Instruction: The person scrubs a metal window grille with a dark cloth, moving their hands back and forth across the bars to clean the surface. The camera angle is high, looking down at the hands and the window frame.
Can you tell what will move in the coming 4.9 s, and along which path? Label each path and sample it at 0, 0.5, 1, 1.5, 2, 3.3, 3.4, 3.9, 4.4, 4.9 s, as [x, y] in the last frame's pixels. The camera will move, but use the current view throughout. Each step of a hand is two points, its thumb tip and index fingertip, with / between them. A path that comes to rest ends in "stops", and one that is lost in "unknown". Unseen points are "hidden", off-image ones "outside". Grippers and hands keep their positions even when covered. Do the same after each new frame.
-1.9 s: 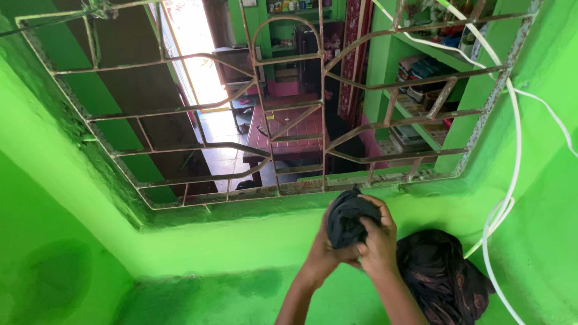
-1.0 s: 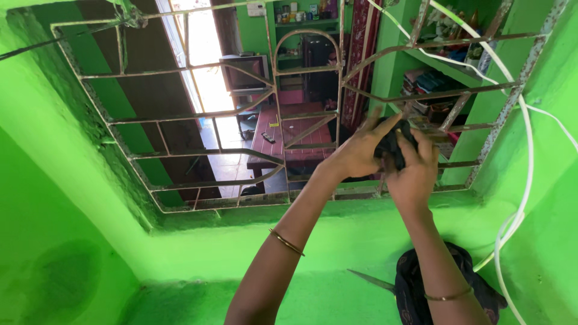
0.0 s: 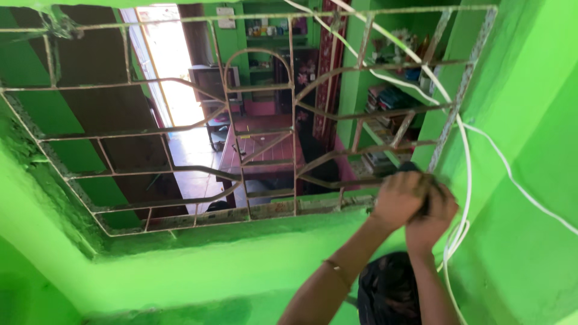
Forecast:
dark cleaning cloth: [422, 190] [366, 190] [369, 200] [415, 199] [328, 216] [304, 202] [302, 208] [310, 212] [265, 221] [255, 187]
left hand: [418, 194]/[423, 182] [355, 197]/[360, 179] [360, 216]/[366, 196] [406, 212]/[407, 193] [331, 236]/[320, 215] [298, 218]/[297, 196] [295, 225]/[294, 207] [309, 230]/[306, 214] [257, 244]/[256, 226] [253, 201]/[249, 171]
right hand: [416, 197]/[428, 185] [366, 202]/[371, 183] [383, 216]/[374, 198] [413, 205]/[421, 195] [339, 227]/[334, 209] [309, 209]/[306, 185] [315, 216]/[303, 192] [322, 221]/[319, 207] [278, 234]/[266, 213] [268, 198]/[259, 168]

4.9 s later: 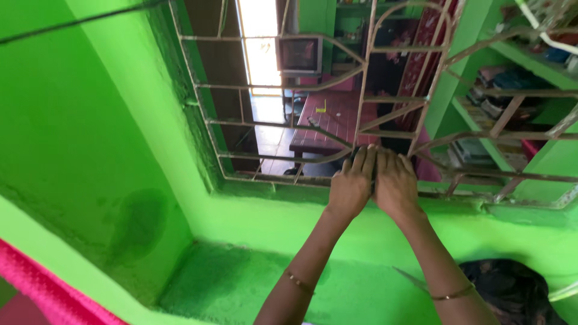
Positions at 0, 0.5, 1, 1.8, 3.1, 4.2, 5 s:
dark cleaning cloth: [368, 162] [375, 167] [396, 145] [390, 108] [405, 43] [335, 53] [302, 77]
left hand: [365, 175]/[369, 144] [366, 172]/[366, 153] [389, 154]/[397, 122] [378, 118]/[381, 88] [384, 46]/[390, 21] [320, 98]/[325, 69] [190, 101]/[193, 90]
right hand: [377, 175]/[376, 144] [374, 173]/[377, 158] [394, 153]/[408, 123] [392, 124]/[399, 94] [418, 60]/[411, 19] [345, 89]/[334, 66] [218, 93]/[208, 79]

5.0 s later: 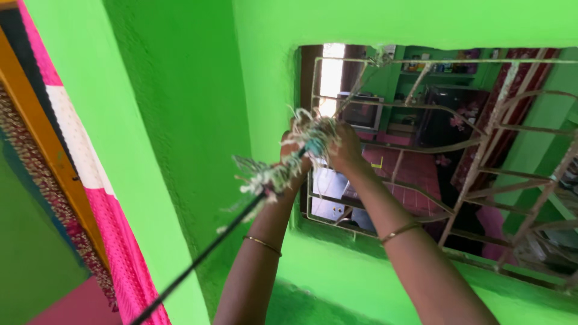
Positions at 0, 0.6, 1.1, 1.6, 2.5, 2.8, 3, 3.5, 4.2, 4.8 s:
dark cleaning cloth: [427, 131] [400, 141] [406, 166] [396, 169] [431, 217] [365, 184] [355, 181] [347, 144] [334, 160] [322, 175]
left hand: [310, 140]/[314, 131] [384, 151]/[386, 140] [394, 185]/[394, 150] [391, 183]/[395, 152] [415, 234]/[419, 213] [352, 199]/[352, 179] [343, 193]/[342, 176] [336, 152]/[332, 143] [330, 171]/[323, 161] [322, 178]/[314, 170]
right hand: [329, 135]/[323, 123] [409, 154]/[402, 129] [407, 184]/[418, 157] [394, 181]/[407, 150] [451, 225]/[451, 200] [378, 196]/[382, 171] [365, 189]/[372, 164] [347, 162]/[366, 139] [334, 172]/[345, 164] [334, 179]/[331, 167]

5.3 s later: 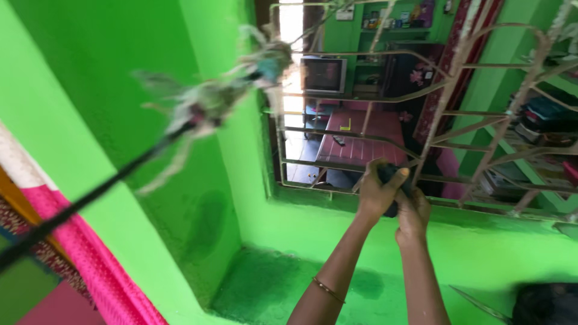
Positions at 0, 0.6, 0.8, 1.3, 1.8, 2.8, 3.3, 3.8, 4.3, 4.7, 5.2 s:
dark cleaning cloth: [394, 183] [363, 178] [391, 169] [396, 159] [316, 146] [296, 177] [308, 167] [345, 168] [389, 184] [328, 184] [300, 233]
left hand: [407, 173]/[383, 159] [358, 158]/[355, 156] [378, 146]/[380, 144] [378, 144]/[382, 141] [303, 131]/[308, 130] [290, 163]/[281, 139] [298, 171]/[305, 142] [341, 177]/[336, 145] [383, 185]/[390, 151] [323, 180]/[327, 162] [293, 225]/[286, 203]
right hand: [394, 185]/[401, 180] [387, 175]/[380, 172] [420, 174]/[409, 165] [411, 162]/[411, 155] [334, 136]/[330, 127] [299, 164]/[302, 155] [310, 165]/[312, 160] [352, 169]/[345, 153] [402, 171]/[397, 159] [335, 175]/[334, 163] [303, 243]/[311, 198]

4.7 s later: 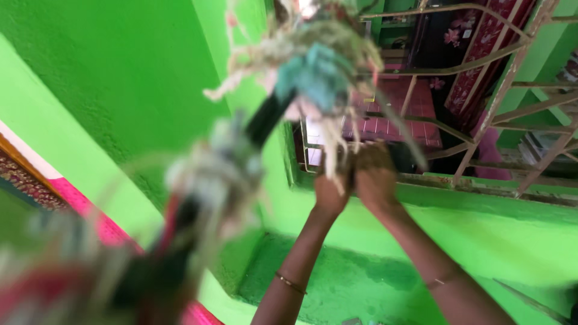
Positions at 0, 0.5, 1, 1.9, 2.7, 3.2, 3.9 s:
dark cleaning cloth: [354, 173] [326, 228] [343, 248] [333, 176] [339, 174] [381, 162] [431, 197]
left hand: [348, 169]/[353, 149] [318, 220]/[309, 196] [360, 203]/[354, 180] [324, 179]/[311, 163] [342, 179]/[332, 173] [389, 168]/[388, 165] [409, 202]/[407, 191]
right hand: [362, 164]/[361, 151] [329, 240]/[337, 192] [345, 237]/[356, 197] [378, 174]/[371, 173] [349, 188]/[358, 178] [395, 171]/[399, 151] [436, 206]/[451, 186]

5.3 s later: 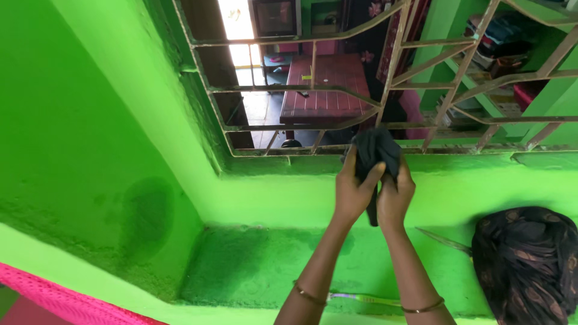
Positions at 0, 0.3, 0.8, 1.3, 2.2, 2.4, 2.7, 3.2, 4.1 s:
dark cleaning cloth: [375, 157] [364, 150] [398, 165] [401, 175] [423, 152] [427, 156] [442, 121] [481, 157] [510, 159]
left hand: [381, 166]/[352, 145] [371, 133]/[360, 139] [399, 174]/[391, 156] [397, 167]/[391, 145] [421, 154]/[418, 134] [423, 167]/[420, 138] [450, 133]/[431, 106] [472, 169]/[457, 141] [496, 172]/[501, 140]
right hand: [385, 174]/[391, 151] [367, 144]/[363, 135] [401, 172]/[426, 152] [398, 165]/[398, 139] [432, 146]/[425, 133] [436, 162]/[442, 140] [449, 130]/[451, 119] [498, 166]/[505, 154] [508, 170]/[538, 158]

